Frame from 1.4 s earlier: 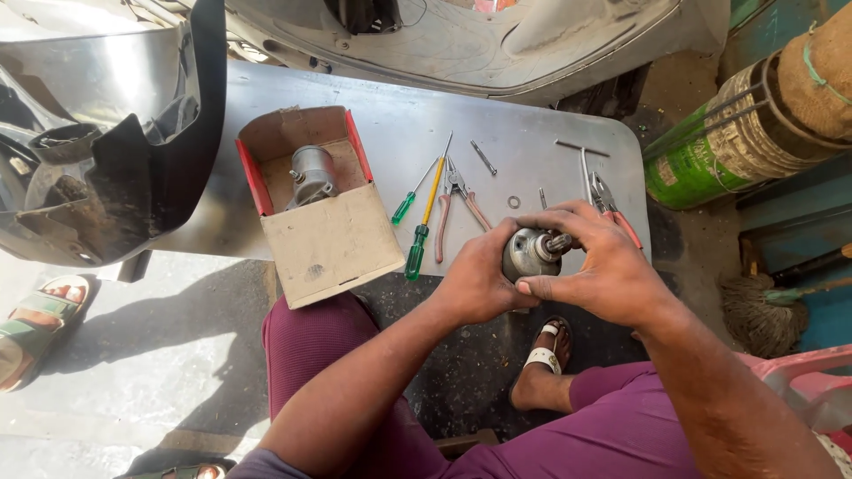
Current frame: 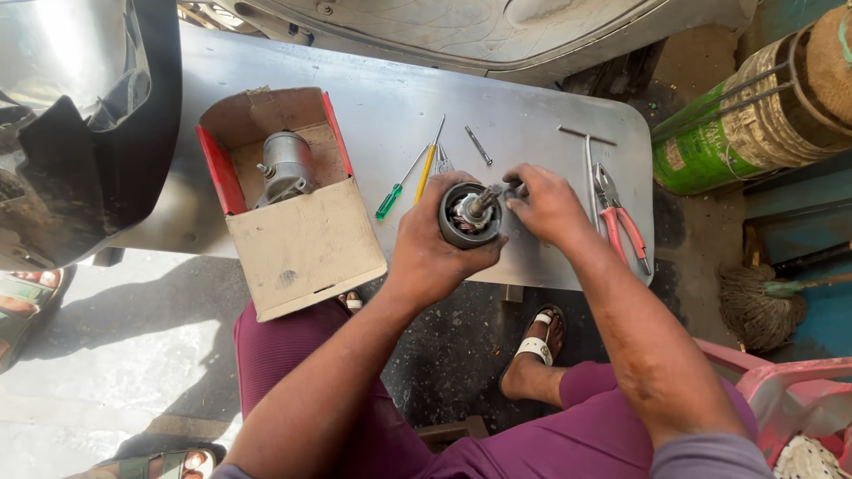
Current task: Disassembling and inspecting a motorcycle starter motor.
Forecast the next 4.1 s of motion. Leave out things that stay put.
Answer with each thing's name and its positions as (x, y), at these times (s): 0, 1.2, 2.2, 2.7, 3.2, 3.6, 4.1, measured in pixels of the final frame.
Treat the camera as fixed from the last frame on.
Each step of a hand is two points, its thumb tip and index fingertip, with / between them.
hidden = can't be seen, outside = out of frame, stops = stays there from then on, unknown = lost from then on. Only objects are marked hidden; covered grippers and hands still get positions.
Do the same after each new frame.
dark cylindrical starter motor body with shaft: (470, 216) (489, 226) (493, 232) (431, 196) (461, 215) stops
thin flat metal washer: hidden hidden hidden (527, 206) (490, 189) (476, 203) (469, 216)
shiny toothed lock washer: (473, 210) (493, 223) (532, 194) hidden hidden hidden hidden
left hand: (501, 245)/(472, 185) (511, 263)/(491, 196) (509, 270)/(490, 210) (462, 223)/(429, 172) (490, 248)/(462, 188) stops
right hand: (511, 203)/(511, 178) (522, 236)/(523, 203) (561, 168)/(552, 168) (530, 206)/(535, 191) (510, 190)/(507, 172) (499, 216)/(487, 179) (479, 235)/(476, 194)

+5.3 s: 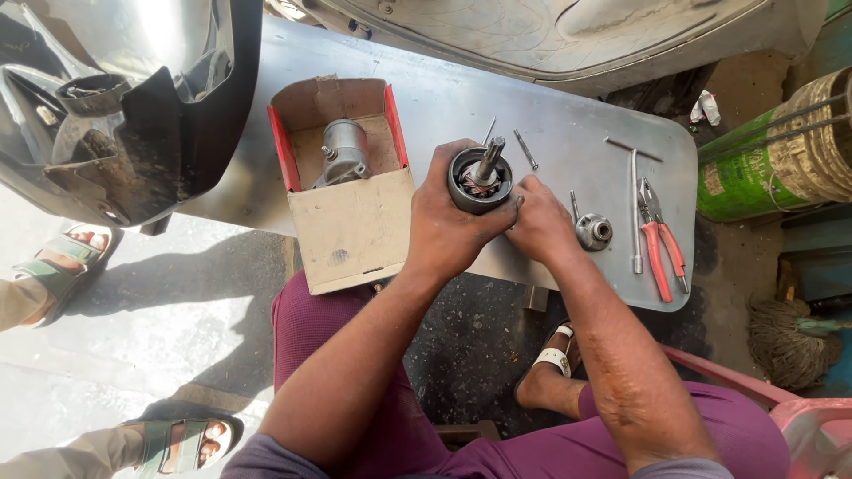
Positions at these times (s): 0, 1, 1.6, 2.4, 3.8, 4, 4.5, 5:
dark cylindrical starter motor body with shaft: (479, 180) (515, 210) (513, 211) (517, 214) (529, 252) (528, 256) (524, 247) (525, 248)
silver motor end cap: (594, 232) (594, 232) (594, 232) (594, 232) (572, 267) (555, 264) (546, 248) (545, 247)
shiny toothed lock washer: hidden (556, 188) (536, 198) (518, 210) hidden hidden hidden hidden
left hand: (514, 201)/(474, 147) (531, 246)/(513, 182) (534, 248)/(518, 179) (537, 251)/(521, 177) (552, 285)/(552, 210) (549, 288)/(551, 211) (546, 289)/(542, 206) (546, 285)/(537, 210)
right hand: (504, 208)/(508, 206) (565, 202)/(574, 183) (546, 223)/(558, 176) (525, 237)/(536, 194) (558, 307)/(590, 233) (551, 308)/(572, 230) (541, 293)/(553, 218) (542, 284)/(545, 219)

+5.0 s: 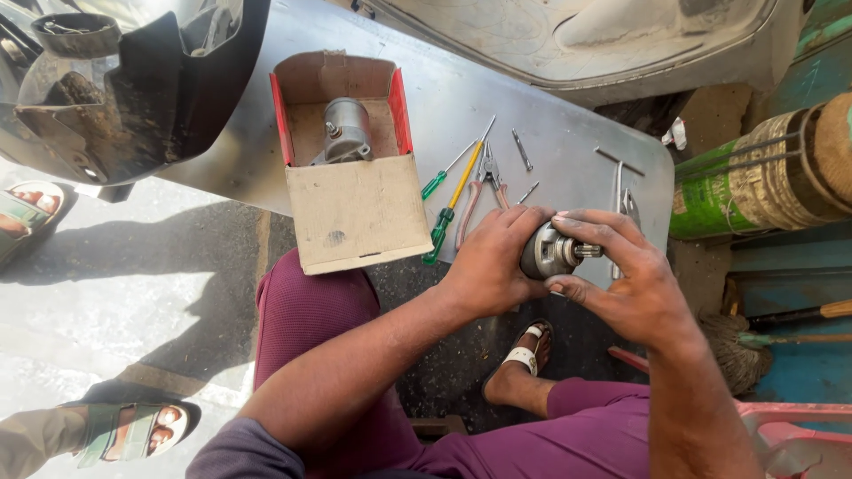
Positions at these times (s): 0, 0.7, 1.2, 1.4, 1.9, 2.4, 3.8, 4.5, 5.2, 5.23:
dark cylindrical starter motor body with shaft: (538, 250) (549, 243) (545, 248) (546, 250) (536, 241) (535, 252) (550, 260) stops
silver motor end cap: (556, 250) (558, 203) (556, 209) (554, 211) (539, 201) (538, 205) (545, 214) (553, 220) (558, 235) (557, 234)
left hand: (554, 288)/(551, 214) (538, 204)/(550, 181) (543, 200)/(559, 203) (542, 203)/(557, 202) (550, 199)/(537, 187) (540, 205)/(557, 200) (554, 220)/(566, 209) (563, 229)/(573, 215) (579, 300)/(564, 212) (578, 298)/(561, 211)
right hand: (553, 286)/(562, 223) (591, 286)/(588, 210) (510, 298)/(582, 209) (515, 293)/(577, 212) (509, 276)/(567, 245) (511, 293)/(563, 256) (513, 279)/(579, 267) (513, 290)/(578, 275) (515, 258)/(603, 279) (513, 260)/(603, 277)

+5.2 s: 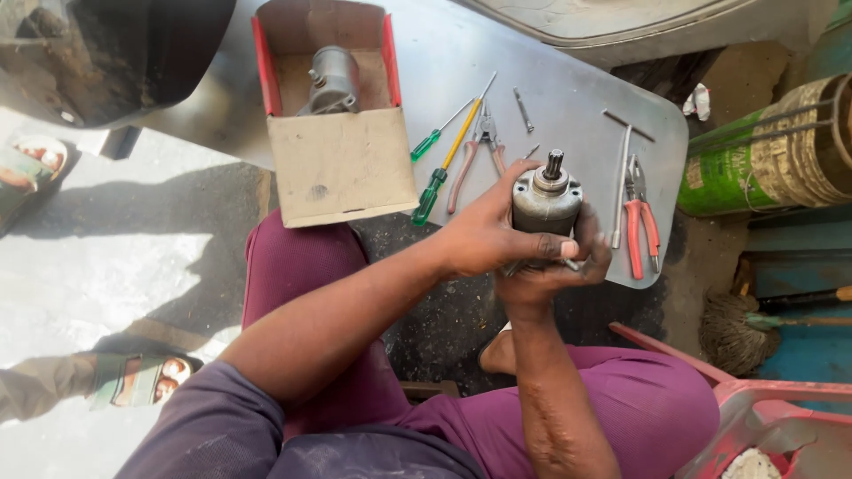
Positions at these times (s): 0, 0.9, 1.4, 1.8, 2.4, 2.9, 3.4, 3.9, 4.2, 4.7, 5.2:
dark cylindrical starter motor body with shaft: (545, 220) (497, 155) (514, 194) (523, 202) (517, 197) (520, 203) (539, 219) (539, 218) (536, 218) (453, 115) (491, 139)
silver motor end cap: (549, 190) (502, 132) (522, 189) (531, 197) (528, 192) (531, 199) (550, 215) (551, 214) (548, 214) (451, 84) (515, 137)
long steel bolt: (531, 152) (531, 152) (625, 161) (599, 194) (567, 197) (567, 210) (583, 230) (586, 225) (546, 162) (482, 62) hidden
long steel bolt: (523, 110) (523, 110) (523, 110) (523, 110) (523, 110) (523, 110) (523, 110) (523, 110) (523, 110) (526, 99) (635, 68)
left hand: (563, 257)/(556, 168) (538, 176)/(516, 104) (533, 239)/(549, 154) (541, 248)/(560, 165) (541, 246)/(560, 165) (544, 250)/(561, 169) (559, 269)/(583, 195) (556, 269)/(582, 196) (553, 269)/(580, 198) (478, 108)/(450, 61) (530, 185)/(519, 87)
right hand: (503, 220)/(595, 238) (556, 179)/(550, 163) (640, 164)/(735, 113) (616, 208)/(653, 186) (571, 214)/(574, 189) (570, 223)/(578, 200) (615, 220)/(617, 206) (571, 236)/(600, 222) (579, 238)/(588, 212) (536, 118)/(548, 105) (683, 101)/(693, 92)

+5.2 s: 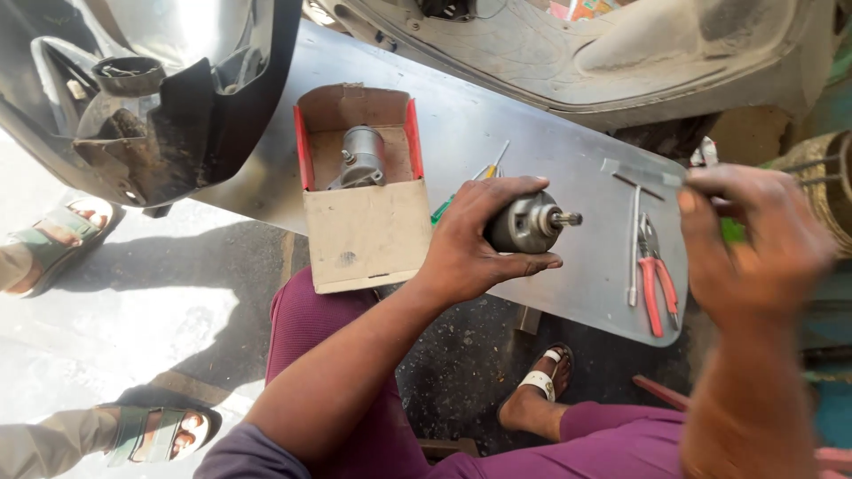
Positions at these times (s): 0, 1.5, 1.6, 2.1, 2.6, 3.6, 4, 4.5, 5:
dark cylindrical starter motor body with shaft: (513, 224) (530, 264) (529, 265) (534, 275) (532, 278) (525, 236) (504, 226) (518, 210) (537, 228)
silver motor end cap: (535, 222) (547, 265) (546, 266) (550, 276) (546, 279) (541, 236) (515, 221) (532, 204) (552, 226)
long steel bolt: hidden hidden hidden hidden hidden hidden hidden (561, 204) (579, 231)
long steel bolt: (646, 173) (553, 267) (551, 266) (554, 276) hidden hidden hidden (514, 195) (539, 216)
T-handle socket wrench: (634, 242) (634, 242) (634, 242) (634, 242) (634, 242) (634, 242) (634, 242) (637, 238) (744, 226)
left hand: (551, 265)/(537, 180) (555, 309)/(568, 228) (556, 309)/(564, 227) (553, 315)/(570, 234) (546, 317)/(567, 241) (556, 280)/(551, 205) (542, 263)/(531, 189) (558, 244)/(546, 171) (570, 267)/(569, 200)
right hand: (690, 194)/(699, 188) (557, 277)/(567, 253) (553, 277)/(562, 254) (555, 271)/(566, 252) (555, 274)/(564, 265) (540, 240)/(552, 219) (527, 219)/(530, 200) (626, 189)/(658, 188) (758, 197)/(767, 170)

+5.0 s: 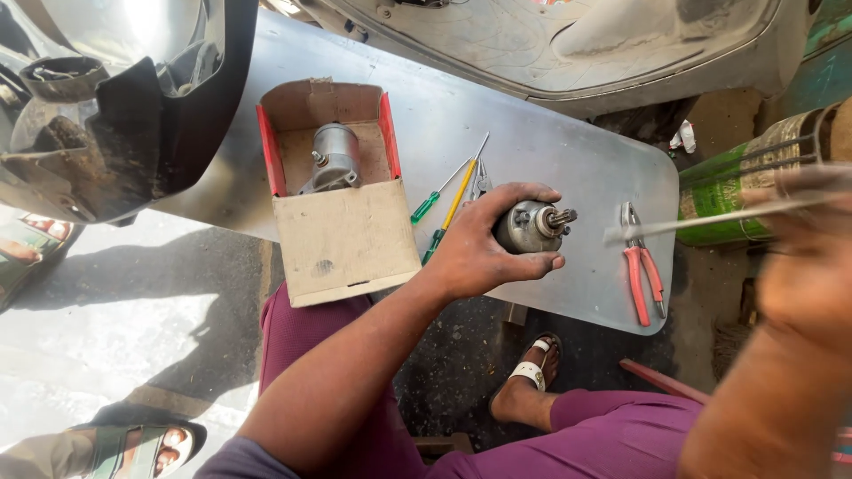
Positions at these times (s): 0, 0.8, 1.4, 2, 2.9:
dark cylindrical starter motor body with shaft: (522, 229) (528, 247) (522, 243) (525, 243) (530, 249)
silver motor end cap: (537, 226) (543, 246) (536, 242) (539, 242) (544, 247)
long steel bolt: (564, 230) (568, 254) (558, 249) (561, 249) (567, 256)
T-handle socket wrench: (726, 218) (692, 210) (687, 190) (687, 204) (693, 197)
left hand: (556, 267)/(552, 198) (553, 293)/(558, 224) (551, 286)/(551, 222) (554, 285)/(553, 219) (557, 292)/(557, 227)
right hand: (740, 189)/(749, 162) (829, 192)/(830, 161) (723, 179)/(750, 166) (696, 194)/(716, 178) (692, 195)/(716, 145)

